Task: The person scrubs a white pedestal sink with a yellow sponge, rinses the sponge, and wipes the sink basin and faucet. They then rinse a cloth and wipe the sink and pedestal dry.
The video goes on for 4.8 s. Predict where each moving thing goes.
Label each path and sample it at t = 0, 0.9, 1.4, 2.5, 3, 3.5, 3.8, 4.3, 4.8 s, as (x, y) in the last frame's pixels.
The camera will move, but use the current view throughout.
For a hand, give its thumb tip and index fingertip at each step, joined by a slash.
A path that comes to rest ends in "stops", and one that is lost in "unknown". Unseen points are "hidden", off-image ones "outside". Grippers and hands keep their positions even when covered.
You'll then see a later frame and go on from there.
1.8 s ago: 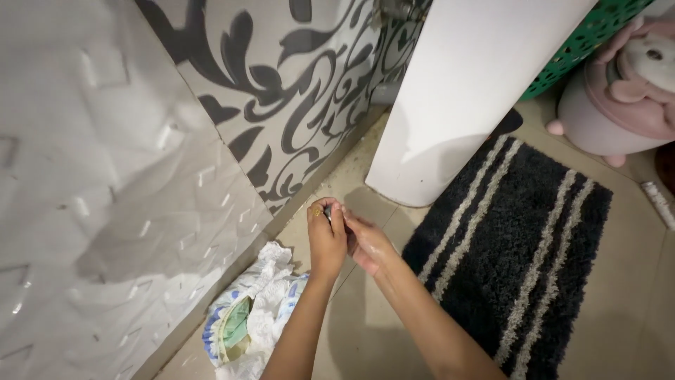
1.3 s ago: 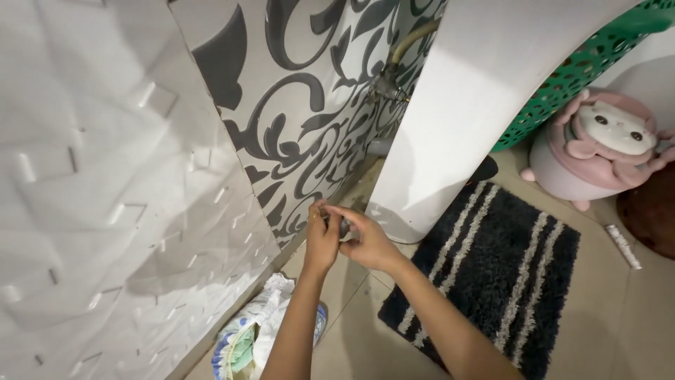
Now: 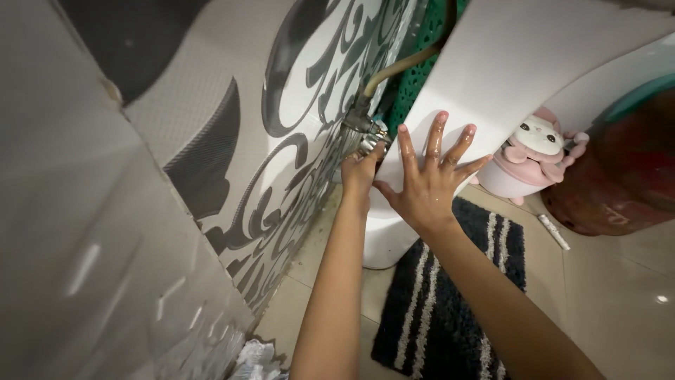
chrome valve knob: (373, 142) (388, 132) (385, 124) (385, 126) (386, 122) (386, 125) (386, 124) stops
left hand: (380, 145)/(381, 147) (389, 128)/(391, 141) (390, 119)/(386, 128) (390, 122)/(385, 132) (391, 119)/(385, 129) (387, 118)/(383, 128) (389, 113)/(384, 123) (383, 118)/(381, 122) (391, 114)/(379, 128)
right hand: (374, 188)/(398, 127) (372, 183)/(392, 131) (376, 186)/(390, 135) (378, 200)/(389, 141) (372, 197)/(387, 139) (376, 207)/(388, 146) (376, 207)/(389, 147) (374, 200)/(392, 145) (375, 201)/(389, 146)

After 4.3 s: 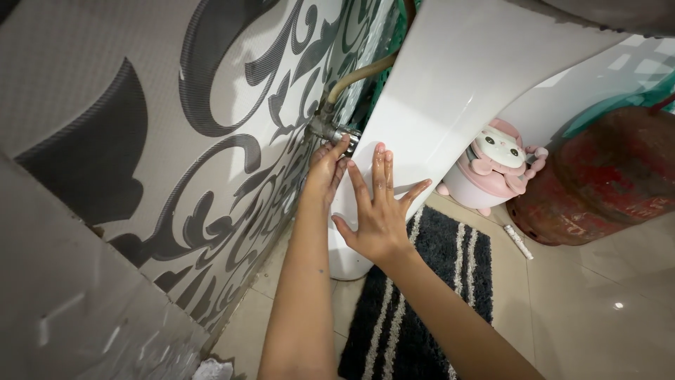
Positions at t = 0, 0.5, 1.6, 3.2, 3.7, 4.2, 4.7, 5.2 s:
chrome valve knob: (347, 140) (351, 140) hidden (329, 134) hidden hidden hidden hidden
left hand: (347, 135)/(345, 139) (354, 131)/(343, 144) (298, 173)/(302, 171) (238, 160)/(254, 170) unknown
right hand: (335, 218)/(351, 162) (336, 219)/(349, 163) (330, 147)/(336, 137) (283, 173)/(282, 158) unknown

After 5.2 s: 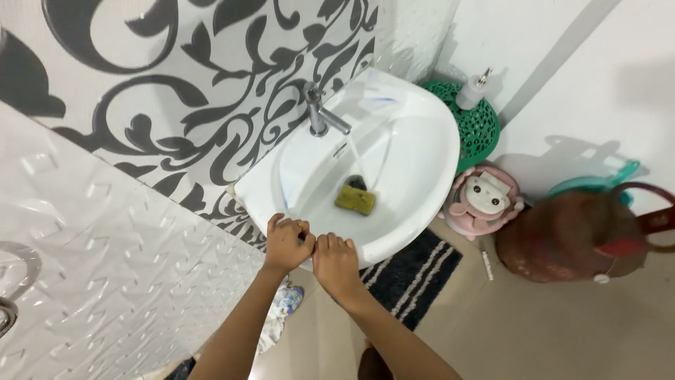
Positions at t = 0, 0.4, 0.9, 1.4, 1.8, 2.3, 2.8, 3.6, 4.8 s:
left hand: (309, 233)/(305, 237) (325, 225)/(322, 233) (366, 165)/(375, 169) (364, 163)/(375, 163) (361, 165)/(369, 164) (381, 134)/(394, 131) (409, 114)/(403, 118) (410, 122)/(402, 130) (428, 125)/(420, 136)
right hand: (316, 246)/(320, 248) (343, 230)/(337, 229) (365, 159)/(371, 162) (377, 156)/(373, 161) (367, 155)/(365, 159) (382, 153)/(385, 156) (371, 154)/(373, 156) (372, 156)/(372, 158) (385, 159)/(381, 162)

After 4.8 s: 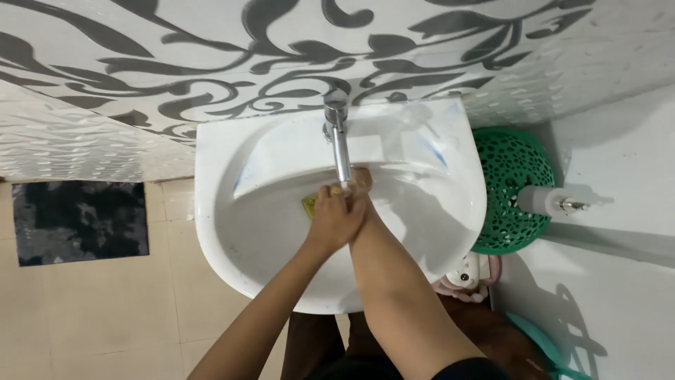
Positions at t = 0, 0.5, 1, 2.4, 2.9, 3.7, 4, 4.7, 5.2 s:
left hand: (362, 203)/(353, 203) (299, 192)/(300, 190) (298, 188)/(302, 188) (328, 169)/(324, 131) (294, 173)/(263, 149) (338, 75)/(356, 77) (315, 112)/(339, 125) (339, 143)/(344, 162) (318, 152)/(318, 159)
right hand: (353, 171)/(347, 171) (338, 180)/(331, 177) (304, 209)/(316, 188) (350, 155)/(335, 146) (353, 153)/(343, 148) (358, 160)/(352, 162) (378, 120)/(359, 121) (357, 156)/(342, 152) (337, 171)/(332, 169)

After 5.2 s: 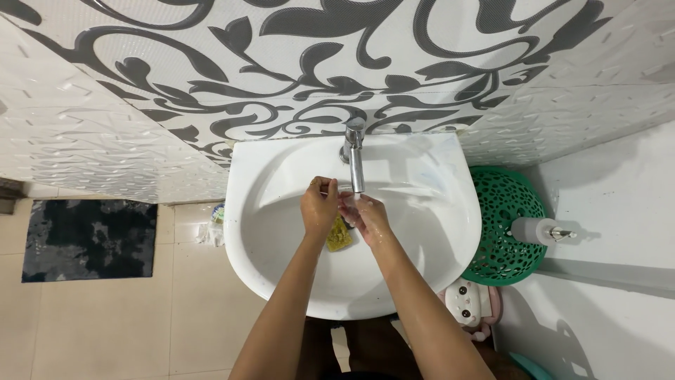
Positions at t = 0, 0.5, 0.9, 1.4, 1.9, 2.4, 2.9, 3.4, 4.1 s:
left hand: (334, 181)/(333, 187) (337, 164)/(339, 165) (354, 107)/(361, 110) (341, 103)/(358, 112) (338, 126)/(348, 125) (343, 184)/(340, 156) (326, 192)/(300, 163) (341, 193)/(332, 169) (326, 179)/(313, 164)
right hand: (349, 198)/(344, 197) (366, 196)/(364, 200) (388, 164)/(385, 163) (381, 112)/(366, 120) (363, 186)/(354, 183) (366, 179)/(351, 171) (366, 184)/(351, 180) (370, 185)/(354, 177) (379, 198)/(380, 199)

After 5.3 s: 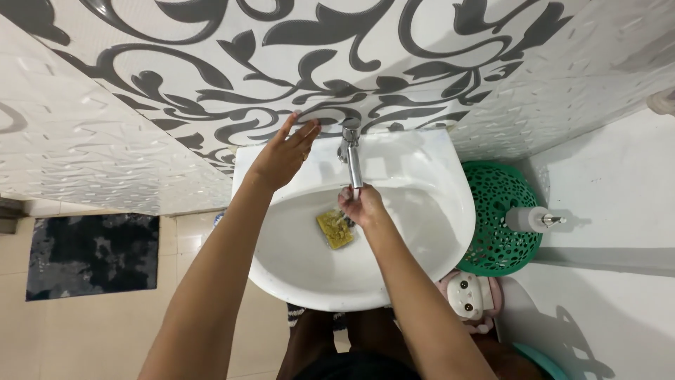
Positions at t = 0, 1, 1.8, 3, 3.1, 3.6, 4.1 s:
left hand: (302, 159)/(307, 138) (317, 108)/(354, 87) (305, 138)/(319, 108) (324, 155)/(338, 127) (331, 128)/(353, 100) (378, 107)/(426, 83) (335, 171)/(333, 174)
right hand: (354, 186)/(351, 188) (360, 69)/(341, 62) (349, 193)/(345, 192) (398, 155)/(392, 151) (414, 95)/(396, 95) (444, 78)/(433, 79) (352, 192)/(350, 191)

